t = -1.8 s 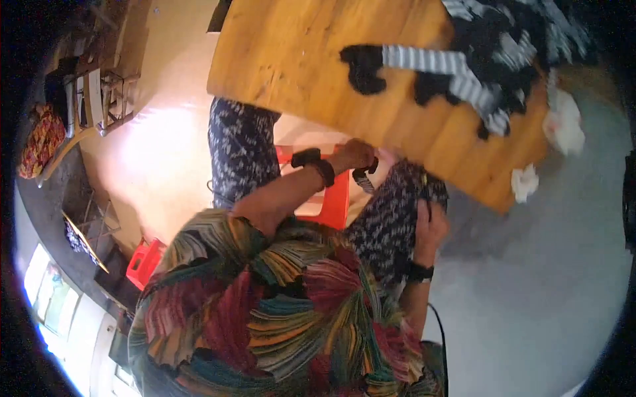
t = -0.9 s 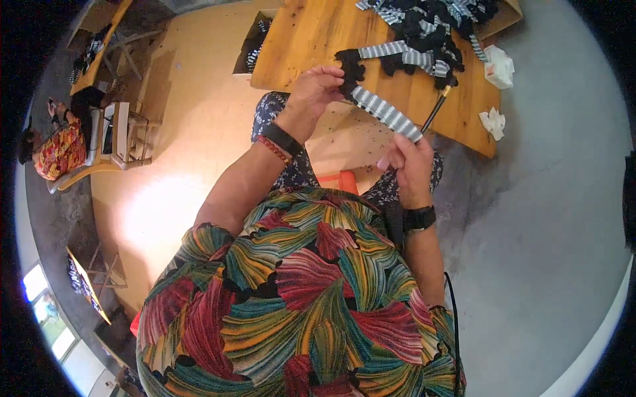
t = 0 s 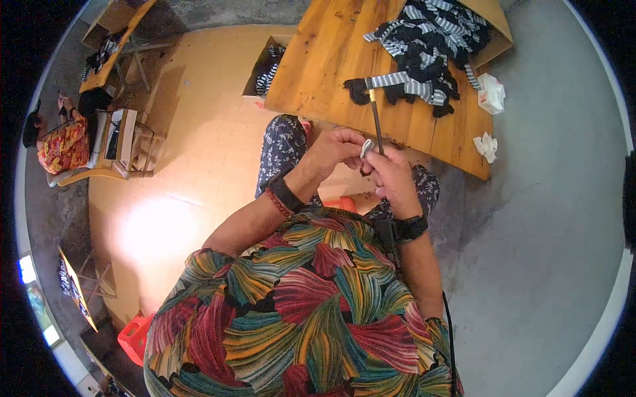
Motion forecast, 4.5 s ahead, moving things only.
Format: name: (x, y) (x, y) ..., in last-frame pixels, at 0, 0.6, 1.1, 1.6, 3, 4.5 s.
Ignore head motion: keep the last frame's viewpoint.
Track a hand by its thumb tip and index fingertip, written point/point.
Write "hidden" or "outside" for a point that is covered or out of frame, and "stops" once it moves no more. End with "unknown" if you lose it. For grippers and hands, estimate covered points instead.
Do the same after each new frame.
black and white striped fabric tube with black foot: (367, 151) (365, 150) (367, 161) (368, 161) (354, 165) (354, 154)
dark chopstick with gold band: (378, 123) (384, 124) (377, 127) (380, 130) (356, 131) (367, 127)
left hand: (362, 147)/(366, 146) (362, 144)/(364, 148) (367, 156)/(368, 157) (366, 157)/(366, 158) (352, 158)/(357, 158) (353, 148)/(357, 147)

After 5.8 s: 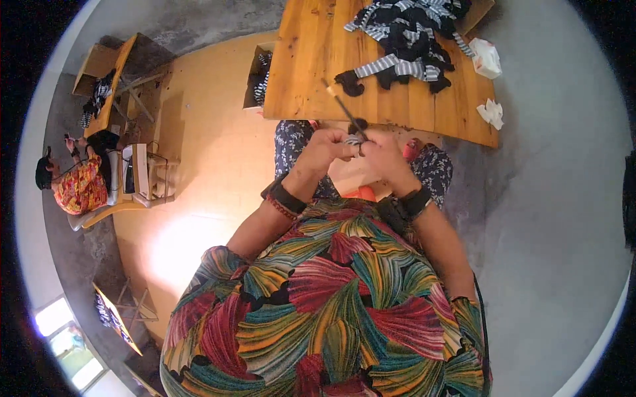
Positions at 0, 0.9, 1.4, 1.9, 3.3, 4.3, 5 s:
black and white striped fabric tube with black foot: (355, 140) (366, 148) (368, 142) (367, 119) (374, 147) (372, 146) (330, 115)
dark chopstick with gold band: (349, 115) (354, 120) (388, 112) (370, 83) (370, 109) (399, 119) (381, 127)
left hand: (356, 149)/(354, 146) (360, 147)/(366, 141) (365, 142)/(367, 141) (356, 121)/(360, 114) (370, 142)/(375, 136) (367, 144)/(378, 120) (312, 87)/(323, 83)
right hand: (364, 143)/(363, 145) (377, 146)/(384, 148) (380, 137)/(375, 136) (380, 128)/(382, 129) (389, 144)/(385, 133) (388, 139)/(382, 121) (395, 148)/(386, 148)

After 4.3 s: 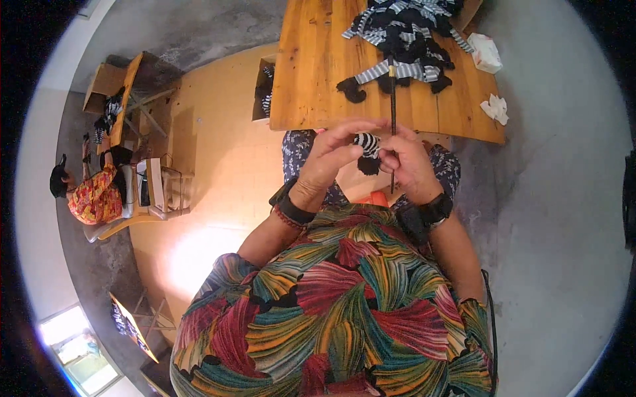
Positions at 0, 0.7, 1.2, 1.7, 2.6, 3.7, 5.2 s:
black and white striped fabric tube with black foot: (368, 150) (328, 123) (323, 119) (326, 113) (314, 104) (330, 112) (323, 97)
dark chopstick with gold band: (394, 121) (376, 131) (366, 146) (364, 144) (352, 139) (366, 131) hidden
left hand: (360, 149)/(369, 124) (308, 99)/(320, 94) (311, 98)/(312, 84) (340, 102)/(343, 104) (341, 101)/(338, 84) (337, 89)/(325, 65) (336, 80)/(323, 71)
right hand: (384, 142)/(378, 125) (392, 150)/(384, 151) (383, 159)/(386, 163) (372, 154)/(372, 163) (359, 145)/(359, 160) (379, 144)/(386, 154) (359, 134)/(361, 147)

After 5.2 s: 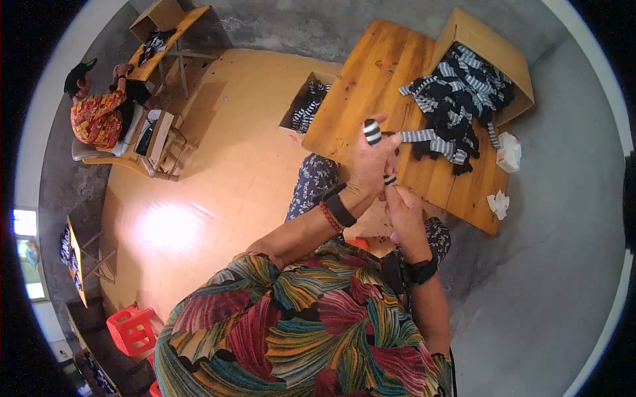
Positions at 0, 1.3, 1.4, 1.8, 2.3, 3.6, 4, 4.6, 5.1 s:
black and white striped fabric tube with black foot: (377, 144) (383, 160) (374, 152) (381, 151) (386, 153) (385, 161) (387, 162) (391, 168) (394, 169)
left hand: (397, 137)/(385, 121) (382, 124)/(389, 135) (367, 115)/(379, 122) (397, 139)/(393, 133) (382, 130)/(399, 124) (363, 121)/(399, 136) (387, 124)/(387, 139) (408, 149)/(399, 155) (386, 117)/(396, 120)
right hand: (389, 188)/(384, 199) (394, 191)/(388, 206) (396, 203)/(391, 216) (392, 195)/(386, 211) (400, 188)/(394, 200) (401, 193)/(396, 209) (403, 197)/(397, 212) (400, 190)/(395, 202) (408, 199)/(403, 206)

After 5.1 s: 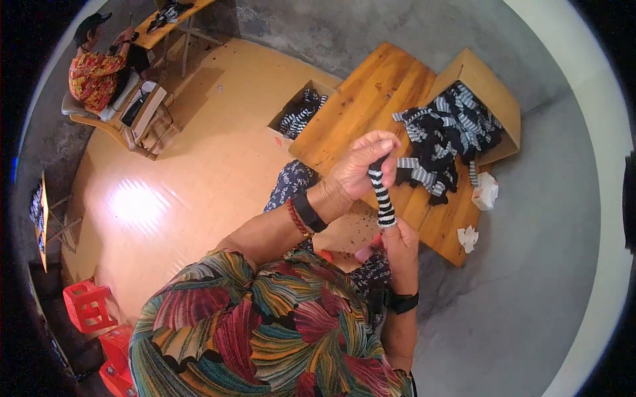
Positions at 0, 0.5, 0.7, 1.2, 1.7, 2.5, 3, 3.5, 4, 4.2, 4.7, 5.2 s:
black and white striped fabric tube with black foot: (382, 191) (381, 191) (378, 186) (381, 199) (388, 198) (385, 194) (393, 196) (393, 215) (386, 229) (392, 219) (386, 229) (382, 214)
left hand: (386, 142)/(394, 146) (403, 172)/(401, 167) (386, 147)/(389, 151) (396, 176)/(395, 181) (402, 172)/(402, 176) (394, 168)/(398, 175) (396, 156)/(399, 168) (390, 191)/(383, 194) (397, 210)/(398, 212) (391, 186)/(398, 180) (392, 225)/(391, 215) (401, 210)/(401, 199)
right hand: (389, 220)/(382, 226) (382, 214)/(374, 223) (384, 220)/(377, 233) (383, 218)/(378, 227) (389, 219)/(383, 225) (379, 216)/(373, 221) (399, 223)/(389, 229) (418, 234)/(428, 247) (395, 247)/(393, 257) (391, 244)/(388, 257) (391, 243)/(387, 259) (377, 234)/(374, 256)

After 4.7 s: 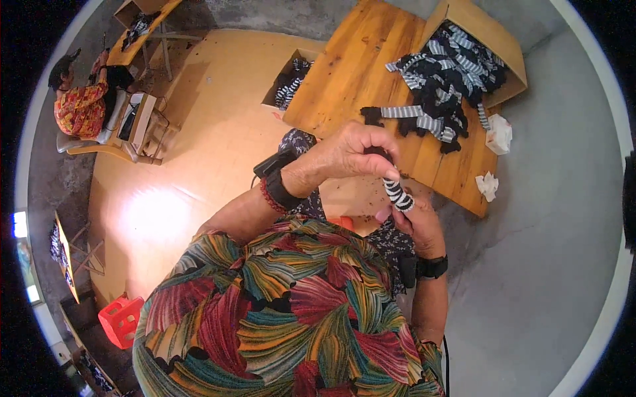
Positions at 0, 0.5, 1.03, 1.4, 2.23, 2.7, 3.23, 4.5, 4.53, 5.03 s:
black and white striped fabric tube with black foot: (392, 183) (383, 166) (384, 171) (383, 167) (400, 141) (387, 146) (374, 141) (364, 134) (361, 131) (368, 136)
dark chopstick with gold band: hidden (386, 209) (392, 214) (395, 216) (396, 194) (388, 196) (382, 189) (372, 186) (373, 190) hidden
left hand: (394, 176)/(392, 166) (400, 158)/(399, 146) (385, 161)/(390, 134) (385, 146)/(384, 140) (366, 139)/(380, 116) (370, 81)/(410, 106) (359, 92)/(387, 97) (346, 86)/(374, 93) (342, 84)/(370, 91) (359, 97)/(385, 97)
right hand: (402, 198)/(401, 216) (384, 189)/(384, 215) (390, 193)/(391, 219) (392, 202)/(393, 226) (398, 181)/(392, 203) (391, 181)/(385, 205) (383, 175)/(378, 194) (370, 171)/(367, 192) (372, 174)/(369, 194) (374, 169)/(369, 184)

